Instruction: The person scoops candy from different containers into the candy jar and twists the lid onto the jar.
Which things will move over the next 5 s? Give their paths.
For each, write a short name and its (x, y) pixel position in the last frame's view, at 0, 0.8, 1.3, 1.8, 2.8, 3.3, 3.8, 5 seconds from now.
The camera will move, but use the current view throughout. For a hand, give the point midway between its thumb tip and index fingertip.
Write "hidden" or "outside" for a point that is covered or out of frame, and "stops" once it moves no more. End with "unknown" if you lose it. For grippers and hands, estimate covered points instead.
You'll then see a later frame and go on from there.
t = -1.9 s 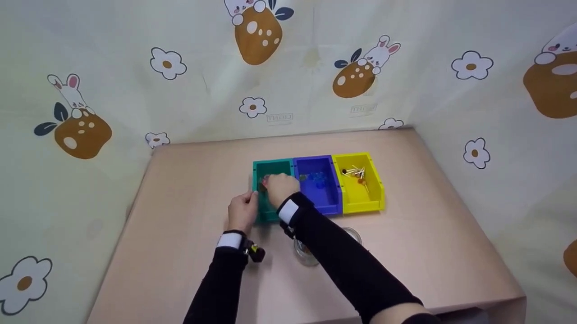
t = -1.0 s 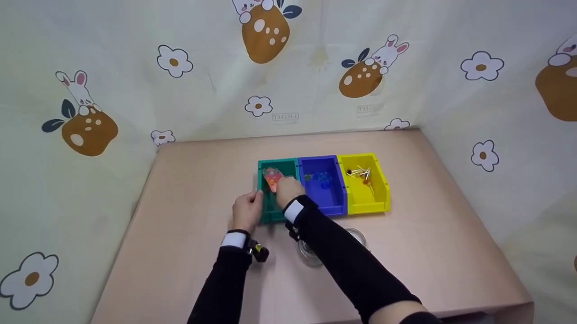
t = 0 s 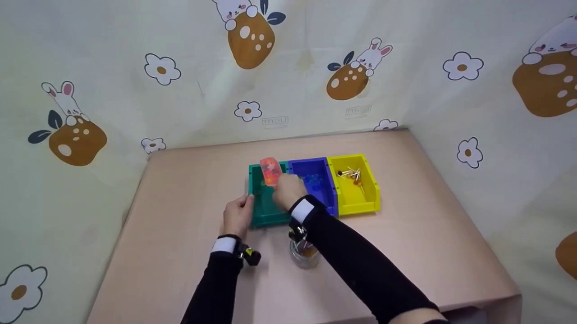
pink plastic scoop: (271, 171) (281, 166) (302, 167) (314, 173) (332, 189) (330, 212) (327, 229) (323, 235)
scoopful of small pale candies: (270, 167) (278, 163) (296, 164) (308, 171) (326, 188) (324, 212) (322, 231) hidden
left hand: (251, 199) (240, 192) (254, 199) (269, 217) (302, 245) stops
right hand: (276, 195) (289, 187) (314, 182) (329, 187) (354, 202) (353, 220) (347, 232) (335, 234)

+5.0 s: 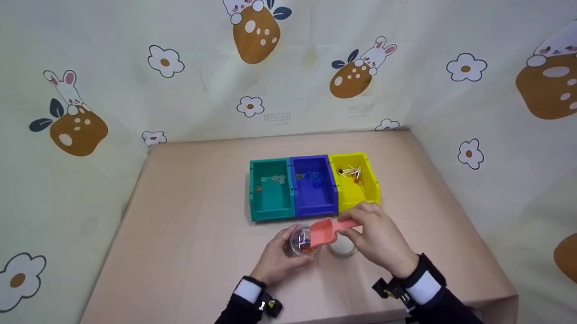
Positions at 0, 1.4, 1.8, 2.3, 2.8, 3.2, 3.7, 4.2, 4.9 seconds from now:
pink plastic scoop: (324, 231) (328, 230) (329, 217) (327, 203) (320, 199) (317, 196) (313, 181) (309, 181) (306, 179)
left hand: (302, 244) (296, 231) (263, 203) (246, 191) stops
right hand: (336, 230) (339, 226) (342, 213) (340, 198) (324, 197) (319, 198) (320, 180) (315, 185) (311, 188)

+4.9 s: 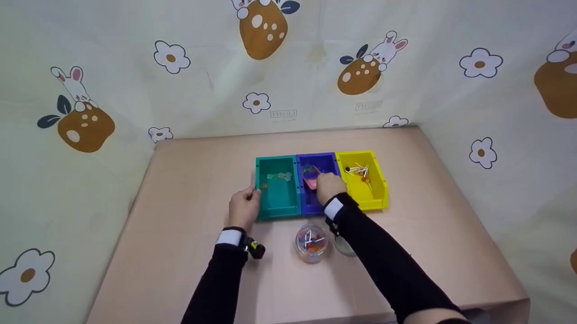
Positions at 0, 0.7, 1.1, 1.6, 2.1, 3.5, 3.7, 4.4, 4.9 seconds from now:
pink plastic scoop: (312, 177) (312, 172) (314, 169) (319, 166) (325, 161) (343, 168) (345, 175) (345, 198) (341, 215)
scoopful of blue, green and yellow candies: (310, 172) (310, 170) (313, 167) (316, 163) (321, 159) (338, 168) (340, 175) (339, 198) (337, 218)
left hand: (253, 189) (253, 189) (253, 189) (251, 190) (253, 189) (295, 229) (302, 237) (308, 243) (308, 243)
right hand: (318, 186) (320, 186) (322, 186) (324, 187) (329, 181) (361, 183) (364, 189) (368, 208) (362, 221)

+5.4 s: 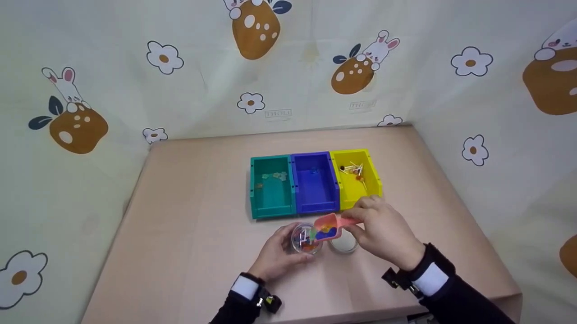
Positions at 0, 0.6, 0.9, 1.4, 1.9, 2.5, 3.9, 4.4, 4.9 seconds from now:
pink plastic scoop: (327, 227) (330, 227) (330, 226) (332, 225) (335, 218) (353, 195) (359, 189) (355, 179) (353, 178)
scoopful of blue, green and yellow candies: (323, 232) (306, 243) stops
left hand: (303, 241) (302, 242) (302, 242) (303, 240) (289, 217) (249, 190) stops
right hand: (340, 225) (340, 226) (342, 225) (344, 225) (349, 219) (366, 198) (361, 193) (357, 185) (355, 187)

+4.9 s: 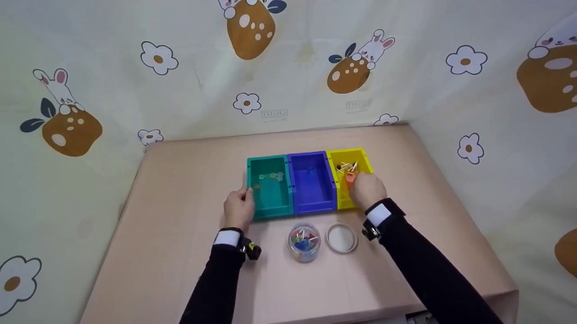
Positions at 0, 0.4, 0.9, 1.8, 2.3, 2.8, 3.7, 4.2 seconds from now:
pink plastic scoop: (350, 177) (351, 174) (344, 172) (345, 169) (348, 165) (351, 161) (351, 162) (346, 163)
left hand: (248, 191) (248, 190) (248, 190) (245, 189) (245, 189) (245, 186) (272, 208) (297, 239)

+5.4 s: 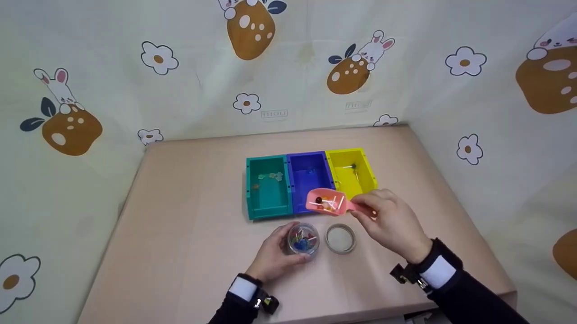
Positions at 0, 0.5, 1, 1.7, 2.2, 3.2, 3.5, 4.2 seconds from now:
pink plastic scoop: (328, 202) (326, 223) (325, 227) (327, 225) (328, 227) (330, 229) (330, 226) (341, 204)
bunch of lollipops: (325, 202) (323, 225) (302, 236) stops
right hand: (348, 211) (341, 225) (338, 227) (340, 226) (343, 229) (347, 233) (346, 231) (357, 212)

